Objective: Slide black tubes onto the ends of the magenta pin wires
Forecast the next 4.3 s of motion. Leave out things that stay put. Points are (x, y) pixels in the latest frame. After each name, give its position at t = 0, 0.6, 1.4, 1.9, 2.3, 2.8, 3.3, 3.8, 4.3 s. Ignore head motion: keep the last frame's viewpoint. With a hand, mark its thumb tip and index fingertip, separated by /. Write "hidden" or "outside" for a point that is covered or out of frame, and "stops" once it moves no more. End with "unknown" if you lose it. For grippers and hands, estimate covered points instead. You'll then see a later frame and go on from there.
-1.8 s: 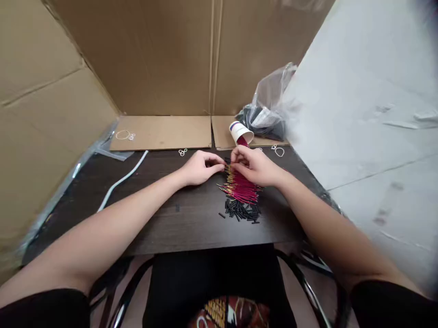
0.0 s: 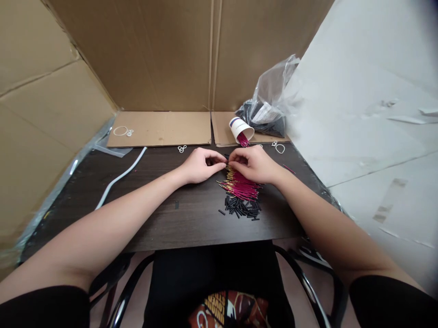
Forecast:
left hand: (226, 166)/(227, 164) (226, 165)/(227, 163) (222, 168)/(224, 166) (225, 170)/(229, 167) (225, 171)/(224, 172) (222, 187)/(222, 184) (226, 207)/(230, 201) (230, 198)/(228, 200) (224, 159)/(222, 160)
right hand: (232, 164)/(231, 166) (233, 163)/(233, 165) (234, 157)/(234, 159) (243, 170)/(241, 172) (244, 170)/(243, 174) (238, 158)/(237, 161) stops

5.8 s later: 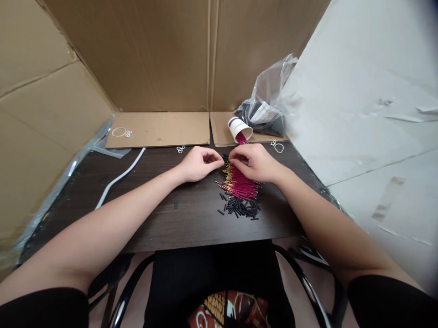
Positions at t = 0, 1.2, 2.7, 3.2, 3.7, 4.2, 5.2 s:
single magenta pin wire: hidden hidden (232, 171) (232, 157) stops
left hand: (225, 164)/(223, 165) (224, 160)/(223, 163) (221, 156)/(221, 159) (221, 156)/(220, 158) (222, 157)/(221, 160) (223, 160)/(223, 162) (223, 161)/(223, 162)
right hand: (232, 160)/(231, 164) (234, 157)/(233, 159) (231, 171)/(233, 173) (233, 158)/(230, 160) (233, 159)/(231, 162) (230, 159)/(229, 163) (229, 158)/(229, 165)

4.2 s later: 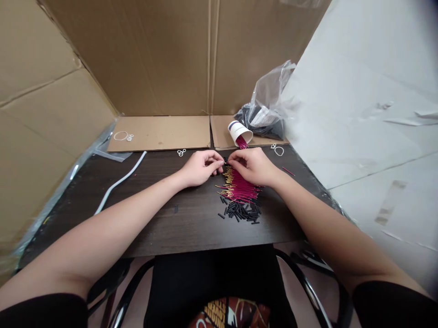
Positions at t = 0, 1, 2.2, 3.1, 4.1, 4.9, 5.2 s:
small bunch of black-tipped magenta wires: hidden hidden (232, 162) (235, 159) (244, 146) (248, 148) (251, 143)
left hand: (224, 164)/(223, 165) (224, 164)/(224, 166) (225, 170)/(222, 168) (225, 168)/(222, 169) (225, 168)/(222, 169) (225, 141)/(250, 122) (240, 141)/(247, 128)
right hand: (231, 162)/(229, 166) (230, 162)/(229, 168) (234, 160)/(234, 162) (243, 161)/(242, 163) (248, 154)/(248, 155) (252, 154)/(254, 157) (256, 151)/(258, 154)

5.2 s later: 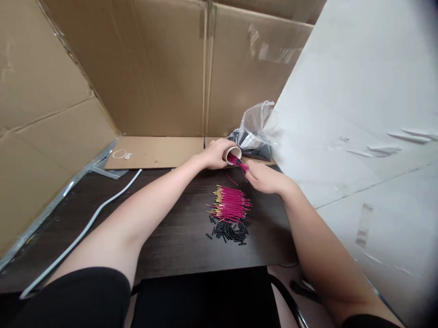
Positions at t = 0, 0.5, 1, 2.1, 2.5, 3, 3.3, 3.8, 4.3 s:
white paper cup: (231, 155) (232, 169) (226, 158) (223, 161) (224, 164) (220, 156) (216, 152) (213, 157) (213, 157)
small bunch of black-tipped magenta wires: (241, 165) (238, 174) hidden hidden hidden hidden hidden hidden hidden
left hand: (231, 162)/(238, 150) (228, 178)/(239, 162) (227, 170)/(227, 153) (226, 170)/(221, 153) (226, 172)/(225, 155) (226, 165)/(217, 148) (213, 160)/(218, 144) (204, 164)/(220, 153) (213, 163)/(218, 151)
right hand: (245, 172)/(247, 174) (239, 178)/(240, 177) (246, 156)/(246, 151) (241, 163)/(237, 164) (232, 166)/(229, 165) (240, 161)/(238, 155) (239, 168)/(236, 160) (235, 174)/(232, 169) (231, 191)/(232, 189)

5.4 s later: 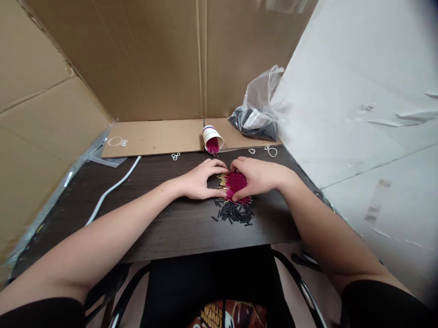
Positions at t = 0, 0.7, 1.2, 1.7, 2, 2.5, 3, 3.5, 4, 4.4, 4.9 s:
bundle of magenta pin wires: (233, 186) (231, 175) (228, 173) (232, 174) (233, 176) (233, 178) (230, 174) stops
left hand: (226, 196)/(233, 174) (222, 171)/(221, 171) (220, 177)/(222, 166) (218, 171)/(219, 166) (223, 180)/(224, 181) (226, 189)/(229, 190) (218, 163)/(217, 164) (216, 159)/(215, 159) stops
right hand: (234, 201)/(234, 177) (226, 186)/(226, 173) (228, 171)/(227, 175) (232, 165)/(227, 169) (234, 163)/(233, 167) (231, 161)/(230, 164) (230, 157)/(229, 159) (230, 159)/(229, 161) (228, 160)/(228, 162) (230, 143)/(235, 148) (238, 144)/(244, 146)

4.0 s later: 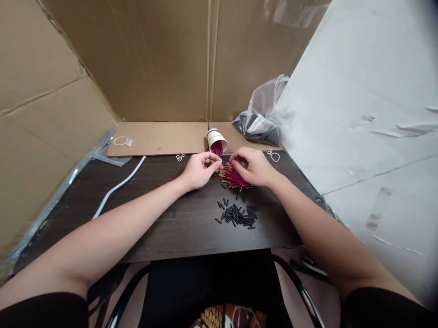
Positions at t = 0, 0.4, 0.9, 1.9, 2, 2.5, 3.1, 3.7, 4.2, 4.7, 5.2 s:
left hand: (222, 163)/(221, 163) (219, 161)/(222, 159) (220, 162)/(221, 161) (221, 164)/(224, 162) (221, 164)/(223, 163) (223, 166)/(224, 165) (224, 167)/(226, 166) stops
right hand: (233, 163)/(232, 165) (236, 146)/(241, 151) (244, 147)/(249, 149) (250, 176)/(247, 176) (245, 181)/(243, 180) (239, 167)/(238, 169) (237, 163)/(237, 166) (234, 166)/(235, 169) (232, 166)/(234, 170) stops

